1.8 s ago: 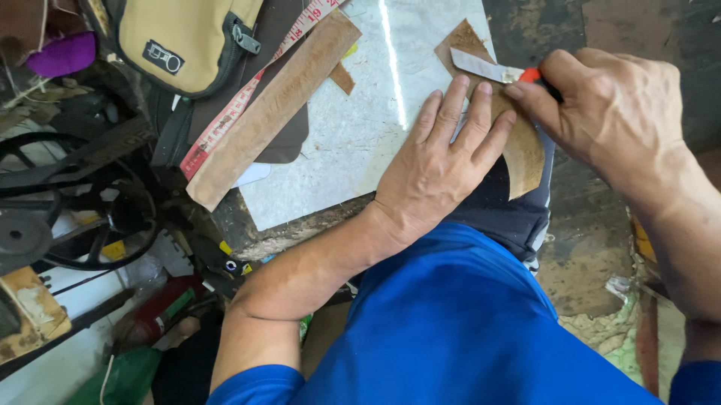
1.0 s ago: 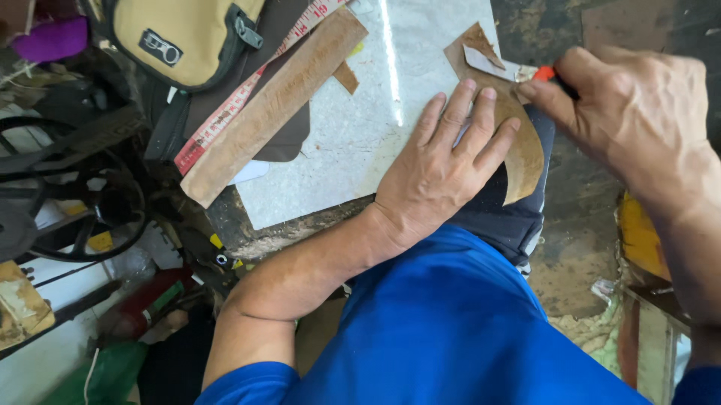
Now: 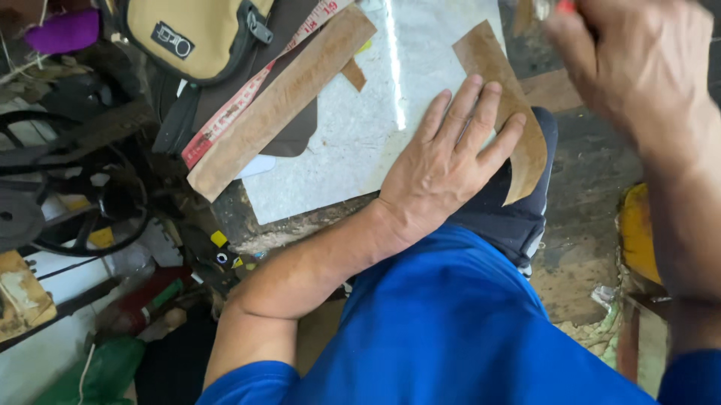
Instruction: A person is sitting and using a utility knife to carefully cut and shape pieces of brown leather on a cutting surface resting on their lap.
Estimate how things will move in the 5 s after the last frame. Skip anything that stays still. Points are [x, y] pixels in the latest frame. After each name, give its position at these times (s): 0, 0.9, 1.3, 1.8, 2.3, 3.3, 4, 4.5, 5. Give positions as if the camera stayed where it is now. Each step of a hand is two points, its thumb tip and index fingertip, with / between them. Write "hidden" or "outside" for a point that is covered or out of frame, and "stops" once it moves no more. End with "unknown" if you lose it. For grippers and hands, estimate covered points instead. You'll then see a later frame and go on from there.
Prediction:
utility knife with orange and black handle: [540, 66] [540, 69] [534, 69] [524, 46] [547, 64] hidden [538, 10] [608, 57] [573, 125]
left hand: [488, 127]/[517, 116] [495, 131]/[521, 114] [492, 134]/[522, 114] [492, 131]/[522, 114] [492, 128]/[522, 111] [488, 127]/[522, 111] [488, 129]/[527, 111] [501, 150]/[489, 64] [454, 159]/[503, 129]

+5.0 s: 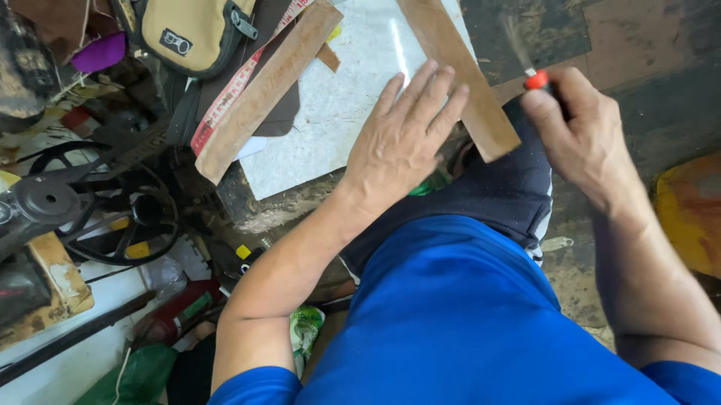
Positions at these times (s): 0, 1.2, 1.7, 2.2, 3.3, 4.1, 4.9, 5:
utility knife with orange and black handle: [536, 80] [520, 92] [503, 71] [507, 65] hidden outside [505, 55] [510, 56]
brown leather strip: [460, 65] [451, 61] [456, 68] [453, 60] [453, 56] [446, 72] [465, 67] [465, 66]
left hand: [429, 126]/[464, 88] [445, 102]/[467, 85] [448, 98]/[466, 85] [445, 98]/[464, 85] [431, 109]/[469, 91] [428, 117]/[451, 88] [451, 99]/[477, 77] [452, 99]/[477, 77]
right hand: [529, 94]/[532, 91] [502, 100]/[554, 109] [484, 78]/[539, 86] [487, 74]/[546, 85] outside/[575, 33] [524, 14]/[550, 5] [489, 64]/[550, 71] [490, 68]/[556, 73]

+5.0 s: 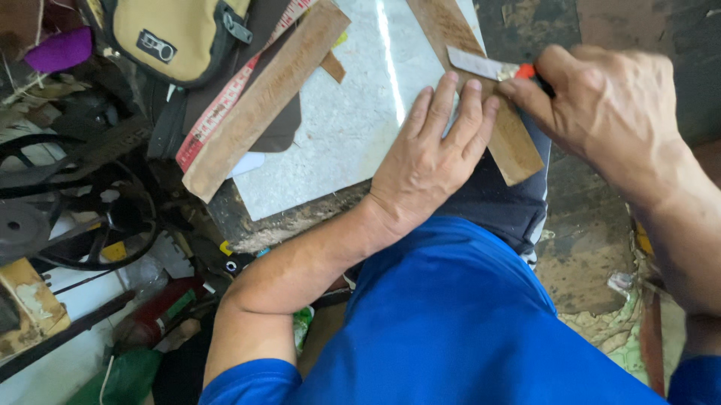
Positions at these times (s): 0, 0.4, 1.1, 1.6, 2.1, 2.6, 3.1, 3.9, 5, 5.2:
utility knife with orange and black handle: [523, 71] [519, 65] [528, 69] [521, 62] [517, 63] [513, 64] [516, 70] [518, 68] [517, 55] [504, 42]
right hand: [501, 83]/[569, 91] [501, 76]/[555, 81] [504, 77]/[570, 85] [498, 63]/[568, 76] unknown

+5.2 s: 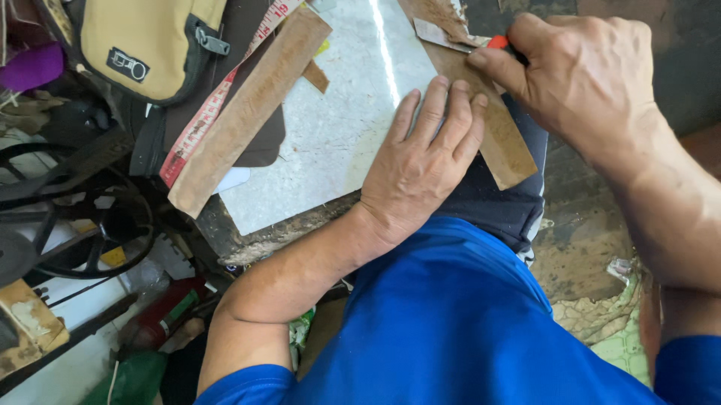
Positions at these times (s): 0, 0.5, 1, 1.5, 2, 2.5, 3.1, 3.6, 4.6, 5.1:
utility knife with orange and black handle: [496, 43] [509, 45] [517, 60] [525, 75] [512, 66] [515, 64] [500, 55] [505, 58] [515, 64] [499, 50]
brown leather strip: [475, 83] [476, 82] [473, 79] [484, 99] [479, 95] [481, 93] [478, 94] [479, 96] [484, 93] [487, 95]
left hand: [461, 120]/[479, 97] [457, 123]/[479, 97] [450, 116]/[481, 84] [451, 129]/[484, 103] [458, 120]/[481, 103] [460, 114]/[479, 102] [461, 117]/[476, 104] [452, 114]/[480, 102] [468, 118]/[485, 109] [469, 120]/[487, 110]
right hand: [474, 50]/[540, 64] [485, 58]/[555, 70] outside [501, 87]/[573, 96] [491, 77]/[561, 86] [492, 77]/[564, 87] [481, 65]/[551, 71] unknown

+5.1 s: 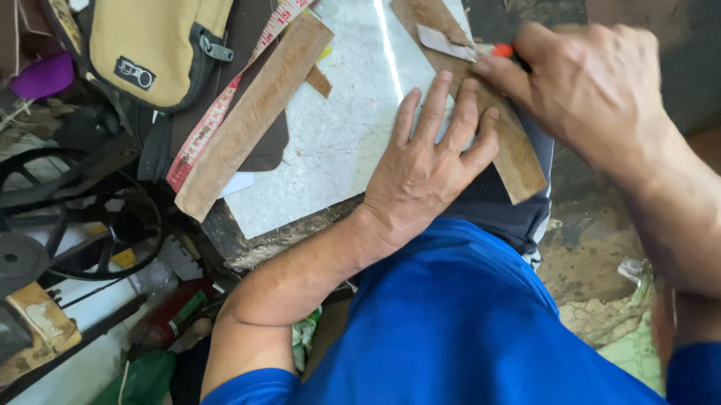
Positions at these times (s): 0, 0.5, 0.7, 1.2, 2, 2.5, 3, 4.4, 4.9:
utility knife with orange and black handle: [501, 51] [522, 6] [529, 46] [512, 16] [500, 43] [497, 35] hidden [554, 93] [570, 91]
brown leather strip: [488, 97] [483, 92] [480, 86] [480, 83] [480, 80] [479, 80] [483, 87] [491, 125] [488, 116]
left hand: [470, 122]/[488, 112] [466, 119]/[489, 111] [466, 120]/[494, 105] [472, 119]/[492, 106] [468, 121]/[492, 104] [469, 121]/[492, 104] [469, 142]/[497, 102] [436, 54]/[439, 57] [429, 46]/[440, 33]
right hand: [479, 56]/[550, 71] [511, 11]/[567, 26] [510, 51]/[577, 69] [489, 25]/[558, 45] [480, 48]/[550, 71] [476, 41]/[546, 53] unknown

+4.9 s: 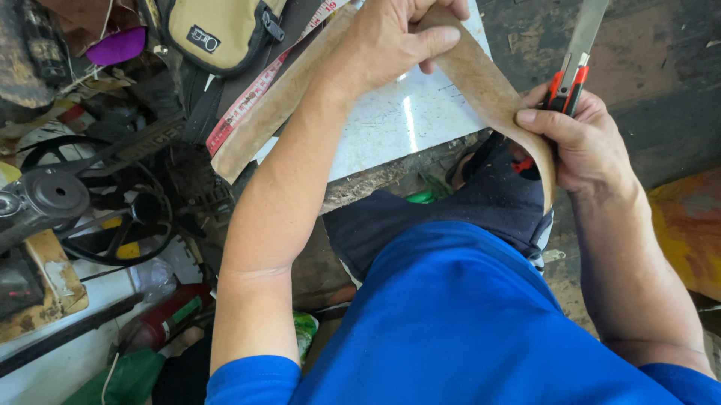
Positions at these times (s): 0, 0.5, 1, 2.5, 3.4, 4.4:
utility knife with orange and black handle: [569, 81] [574, 84] [555, 80] [515, 56] [515, 55] hidden
brown leather strip: [499, 99] [500, 107] [503, 105] [495, 74] [493, 70] [499, 80]
left hand: [453, 34]/[463, 23] [447, 34]/[457, 30] [473, 132]/[474, 87] [466, 103]/[488, 84] [461, 99]/[489, 81] [480, 150]/[493, 79]
right hand: [522, 116]/[524, 110] [515, 122]/[529, 112] [529, 97]/[537, 105] [496, 63]/[549, 78] [498, 62]/[555, 75] [551, 3]/[554, 52]

